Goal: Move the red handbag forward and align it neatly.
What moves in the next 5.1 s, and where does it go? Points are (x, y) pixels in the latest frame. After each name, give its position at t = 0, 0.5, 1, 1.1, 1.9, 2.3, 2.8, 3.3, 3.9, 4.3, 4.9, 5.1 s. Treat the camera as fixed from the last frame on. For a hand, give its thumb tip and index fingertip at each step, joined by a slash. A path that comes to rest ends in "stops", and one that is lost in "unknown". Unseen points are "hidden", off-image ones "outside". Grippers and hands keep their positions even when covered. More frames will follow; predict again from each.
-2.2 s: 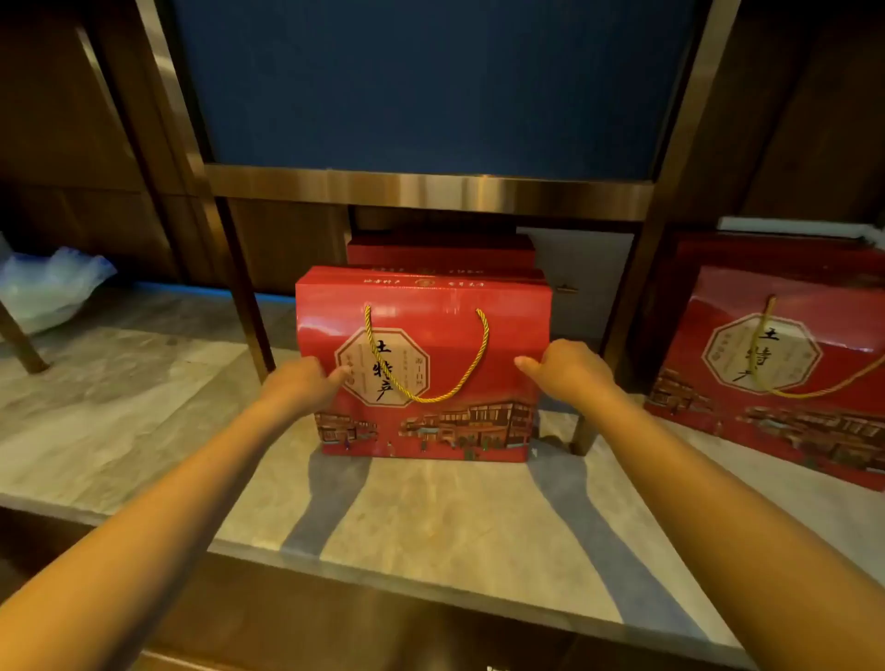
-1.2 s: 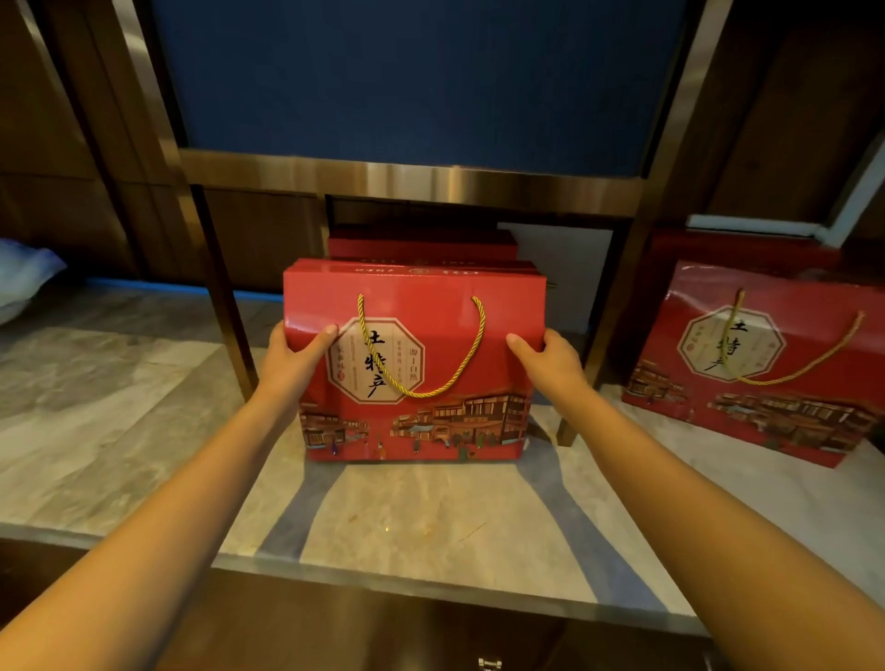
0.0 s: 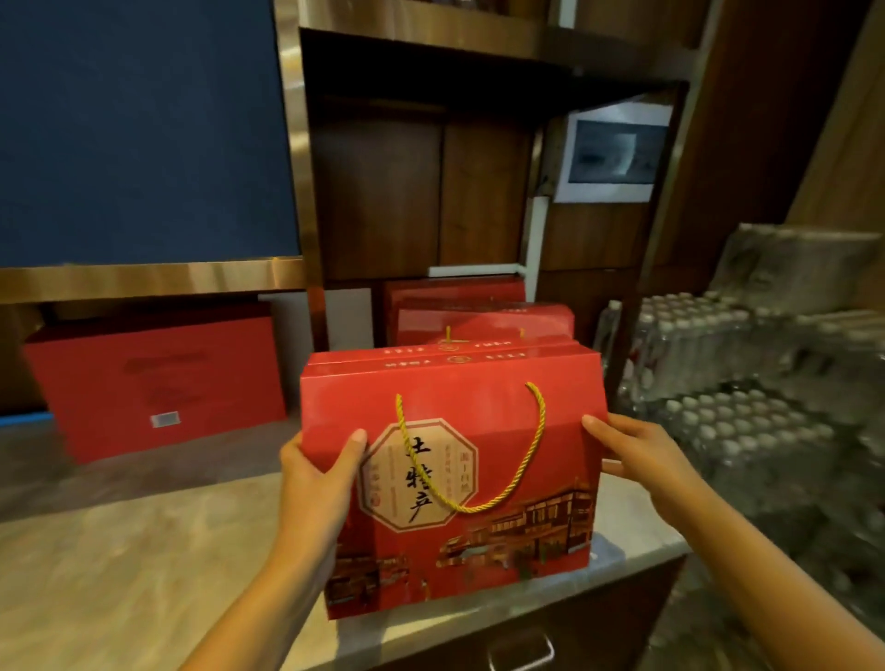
red gift bag with gold rope handle: (456, 477) (499, 425) (487, 407) (488, 407) (510, 404) (505, 400) (505, 400) (505, 400) (505, 400) (495, 410) stops
left hand: (359, 427)/(329, 423) (428, 384)/(396, 380) (420, 380)/(394, 374) (418, 380)/(391, 376) (439, 385)/(407, 377) (382, 297)/(377, 290) (416, 307)/(414, 311) (406, 319)/(404, 321) (408, 317)/(412, 323) (414, 343)/(422, 340) (384, 319)/(385, 323) (381, 325)/(395, 328)
right hand: (581, 416)/(574, 410) (597, 385)/(596, 384) (583, 386)/(582, 374) (582, 389)/(581, 377) (588, 388)/(584, 379) (614, 290)/(599, 306) (550, 303)/(560, 317) (541, 301)/(547, 317) (566, 299)/(557, 319) (587, 324)/(576, 340) (572, 294)/(560, 310) (559, 297)/(549, 319)

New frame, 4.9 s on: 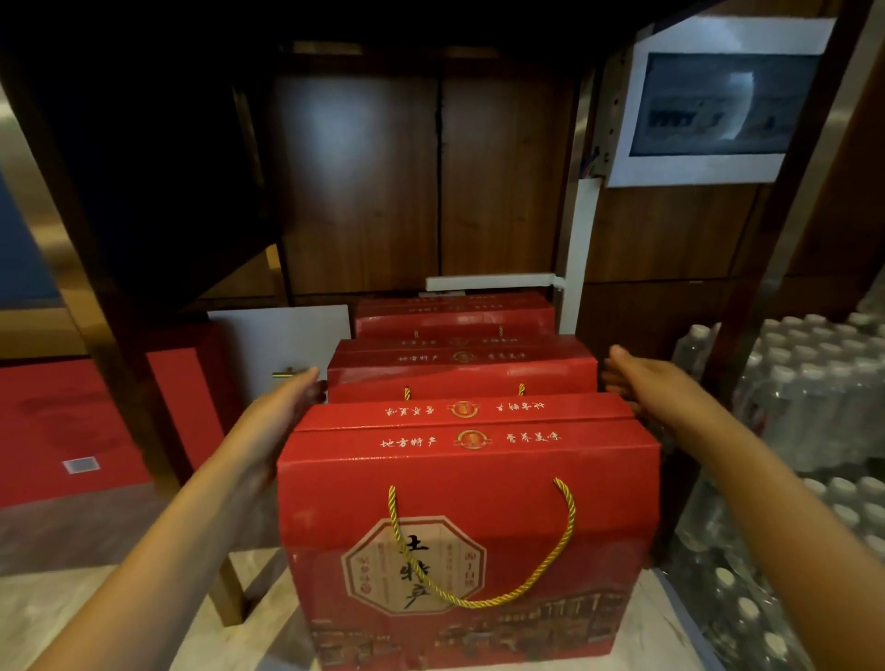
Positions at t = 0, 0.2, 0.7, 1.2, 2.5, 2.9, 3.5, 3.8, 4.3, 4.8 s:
left hand: (312, 369)/(325, 369) (316, 373)/(335, 379) (319, 367)/(334, 374) (375, 309)/(367, 313) (355, 320)/(349, 337) (356, 321)/(352, 340) (361, 323)/(341, 350) (379, 332)/(368, 323) (327, 538)/(322, 445) outside/(182, 619)
right hand: (609, 347)/(592, 366) (589, 348)/(571, 379) (587, 339)/(573, 363) (547, 303)/(549, 320) (541, 315)/(543, 325) (546, 319)/(548, 334) (554, 317)/(561, 341) (543, 318)/(554, 328) (384, 536)/(350, 453) outside/(171, 668)

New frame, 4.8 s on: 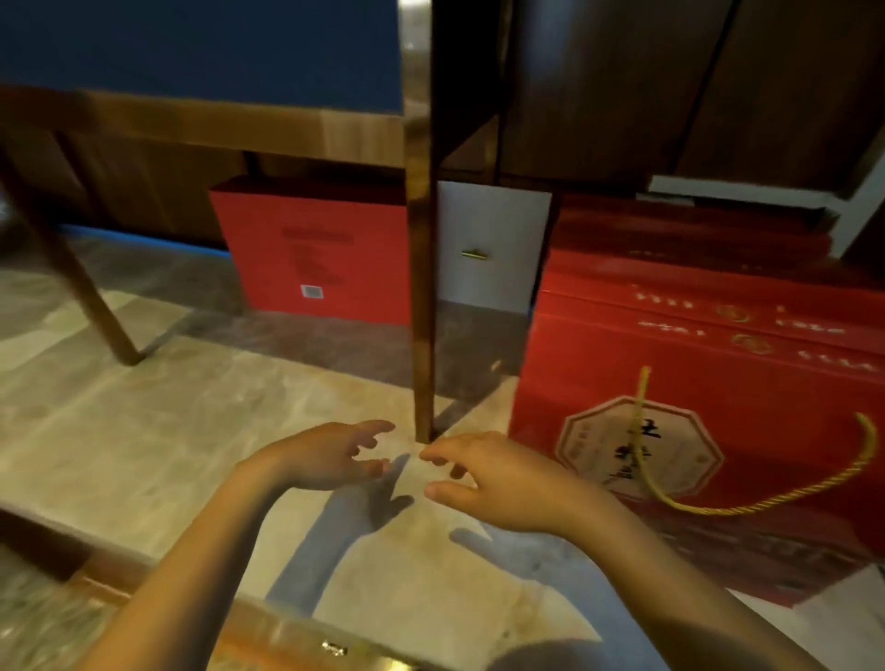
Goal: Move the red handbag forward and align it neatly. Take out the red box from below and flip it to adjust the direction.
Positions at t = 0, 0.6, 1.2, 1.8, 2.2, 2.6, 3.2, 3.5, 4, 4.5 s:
red box with black end band: (325, 253) (325, 253) (317, 247) (310, 253) (272, 282) (210, 317) (169, 343) (133, 340) (30, 387) outside
left hand: (396, 463)/(399, 420) (285, 378)/(296, 360) (264, 281)/(241, 264) (243, 234)/(237, 236) (183, 254)/(167, 253) (74, 282)/(85, 263) outside/(29, 272) outside outside outside
right hand: (422, 485)/(411, 447) (327, 377)/(341, 392) (368, 274)/(407, 274) (367, 262)/(412, 258) (355, 281)/(400, 279) (334, 327)/(372, 312) (315, 327)/(357, 314) (303, 329)/(327, 320) (279, 298)/(273, 354) (216, 414)/(229, 463)

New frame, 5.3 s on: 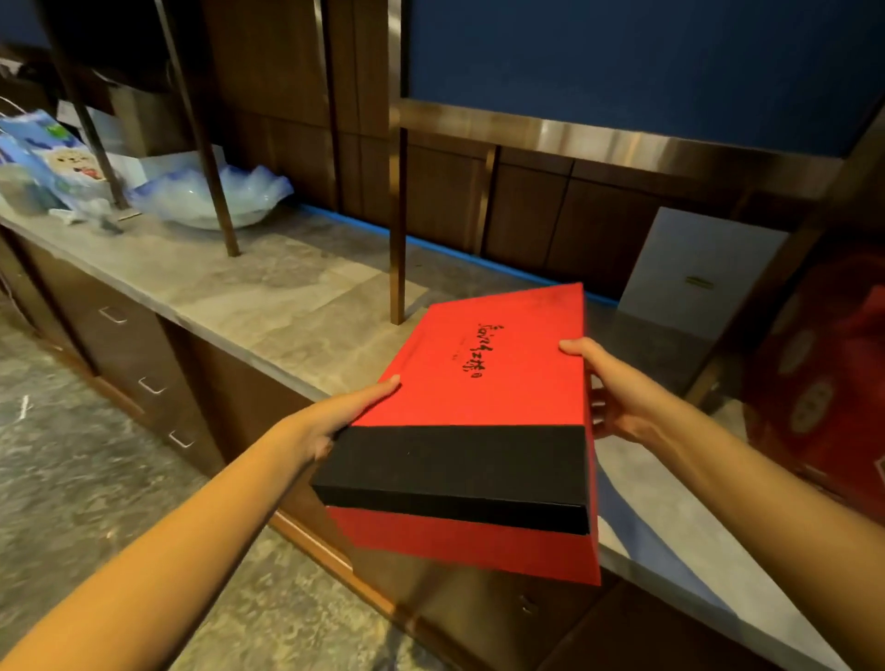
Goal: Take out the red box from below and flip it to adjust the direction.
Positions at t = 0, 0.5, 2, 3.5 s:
red box with black end band: (470, 422) (476, 383) (529, 316) (538, 311)
left hand: (413, 389)/(420, 414) (384, 386)/(415, 386) (452, 333)/(441, 318) (458, 301)/(449, 283)
right hand: (554, 348)/(553, 372) (507, 300)/(510, 281) (551, 276)/(539, 228) (633, 300)/(659, 293)

